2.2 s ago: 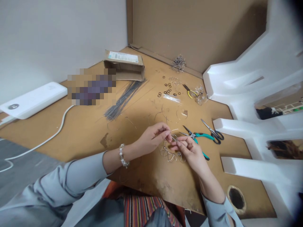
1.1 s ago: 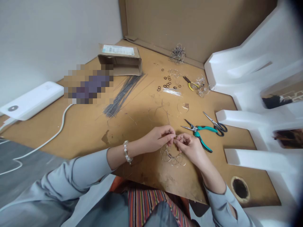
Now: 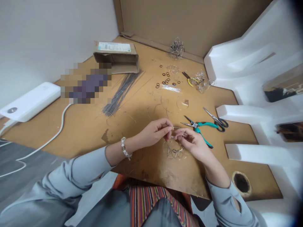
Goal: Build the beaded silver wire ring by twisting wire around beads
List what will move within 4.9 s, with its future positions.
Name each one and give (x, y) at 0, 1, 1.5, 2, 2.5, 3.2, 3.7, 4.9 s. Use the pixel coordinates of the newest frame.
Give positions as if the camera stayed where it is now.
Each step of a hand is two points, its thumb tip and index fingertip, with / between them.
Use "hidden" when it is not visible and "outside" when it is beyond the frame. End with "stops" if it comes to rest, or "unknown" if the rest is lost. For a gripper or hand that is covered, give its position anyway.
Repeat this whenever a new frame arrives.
left hand: (174, 129)/(171, 132) (171, 133)/(172, 137) (170, 135)/(171, 137) (171, 136)/(171, 138) (172, 136)/(174, 138) (174, 139)/(173, 140) (176, 135)/(173, 138) (173, 134)/(173, 136)
right hand: (178, 138)/(175, 133) (177, 138)/(174, 138) (177, 139)/(173, 138) (177, 139)/(175, 139) (177, 138)/(175, 138) (179, 137)/(177, 137) (177, 138)/(175, 138) (183, 133)/(179, 135)

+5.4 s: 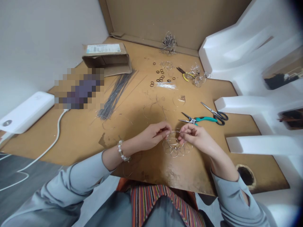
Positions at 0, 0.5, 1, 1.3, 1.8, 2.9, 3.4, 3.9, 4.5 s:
beaded silver wire ring: (176, 144) (176, 144) (174, 145) (173, 145) (171, 143) (171, 147) (171, 148) (170, 149) (168, 149)
teal-handled needle-nose pliers: (195, 121) (195, 121) (195, 121) (195, 121) (195, 121) (196, 122) (196, 126) (198, 137) (195, 140)
right hand: (179, 134)/(182, 133) (180, 136)/(182, 134) (179, 136)/(179, 135) (177, 136)/(177, 135) (178, 136)/(175, 135) (202, 135)/(204, 117) (205, 132)/(203, 123) (216, 144)/(206, 138) (214, 140)/(209, 142)

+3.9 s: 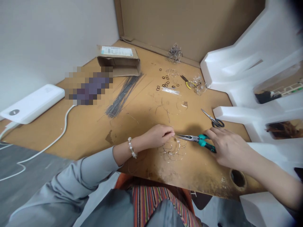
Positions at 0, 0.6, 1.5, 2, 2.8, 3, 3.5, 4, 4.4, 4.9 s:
beaded silver wire ring: (174, 149) (172, 149) (171, 151) (171, 151) (172, 150) (172, 149) (175, 143) (177, 143) (174, 141) (174, 141)
teal-handled needle-nose pliers: (199, 139) (197, 142) (197, 144) (196, 144) (198, 145) (199, 146) (203, 148) (205, 152) (203, 151) (205, 148)
left hand: (173, 134)/(173, 139) (174, 136)/(172, 139) (174, 136)/(171, 141) (175, 137)/(171, 142) (175, 138)/(172, 143) (175, 137)/(173, 140) (173, 132)/(173, 131) (173, 135)/(175, 135) (176, 137)/(175, 137) (176, 137)/(176, 138)
right hand: (215, 147)/(207, 141) (214, 142)/(210, 144) (216, 147)/(210, 147) (214, 146)/(210, 147) (218, 151)/(213, 151) (218, 154)/(213, 152) (217, 157)/(216, 154) (215, 162)/(214, 157) (212, 162)/(212, 157) (216, 159)/(212, 148)

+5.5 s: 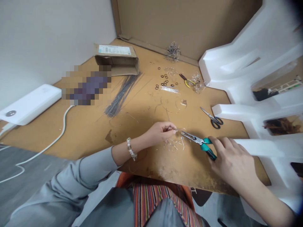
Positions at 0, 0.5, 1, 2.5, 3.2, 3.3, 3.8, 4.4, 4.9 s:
beaded silver wire ring: (174, 140) (174, 140) (174, 140) (175, 140) (174, 140) (174, 141) (174, 140) (173, 139) (176, 134)
teal-handled needle-nose pliers: (202, 143) (199, 140) (198, 140) (200, 142) (197, 141) (198, 142) (197, 142) (195, 140) (205, 133)
left hand: (176, 132)/(176, 133) (175, 133)/(176, 134) (174, 132)/(176, 134) (175, 132)/(176, 136) (173, 128)/(175, 136) (173, 128)/(175, 136) (173, 129)/(175, 136) (172, 127)/(174, 134) (171, 122)/(174, 128)
right hand: (209, 149)/(210, 141) (209, 145)/(207, 137) (211, 145)/(207, 137) (207, 151)/(207, 142) (205, 147)/(206, 139) (205, 147)/(207, 139) (209, 148)/(207, 139) (208, 148)/(205, 138) (199, 137)/(204, 132)

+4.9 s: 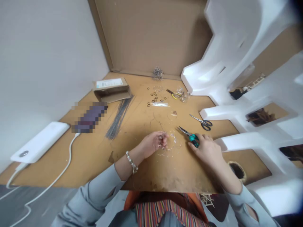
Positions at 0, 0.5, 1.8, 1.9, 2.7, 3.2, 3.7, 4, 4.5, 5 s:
beaded silver wire ring: (169, 143) (175, 134) (182, 110) (182, 111) (180, 113) (185, 119) (183, 116) (182, 113) (185, 116) (181, 114)
teal-handled needle-nose pliers: (191, 137) (235, 133) stops
left hand: (163, 133)/(167, 137) (171, 122)/(173, 127) (178, 97)/(175, 99) (179, 99)/(177, 100) (176, 99)/(174, 100) (180, 104)/(177, 102) (178, 102)/(173, 105) (179, 99)/(172, 102) (181, 100)/(174, 101) (181, 103)/(176, 102)
right hand: (191, 141)/(196, 136) (181, 126)/(175, 123) (198, 94)/(189, 96) (194, 97)/(188, 99) (196, 96)/(189, 104) (191, 102)/(189, 107) (191, 99)/(189, 105) (189, 102)/(187, 102) (193, 97)/(190, 103) (184, 107)/(182, 102)

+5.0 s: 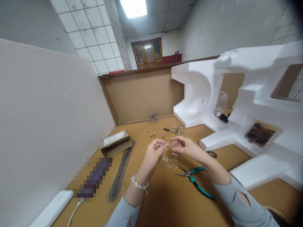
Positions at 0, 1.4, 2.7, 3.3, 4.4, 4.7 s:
beaded silver wire ring: (171, 156) (170, 154) (169, 156) (163, 146) (171, 154) (170, 154)
left hand: (168, 145)/(165, 145) (165, 142)/(162, 142) (165, 142)/(166, 150) (153, 138)/(158, 140) (161, 141)/(168, 152) (161, 140)/(167, 150)
right hand: (171, 149)/(170, 143) (174, 141)/(172, 141) (172, 137)/(172, 145) (170, 138)/(167, 140) (172, 137)/(174, 145) (172, 136)/(173, 144)

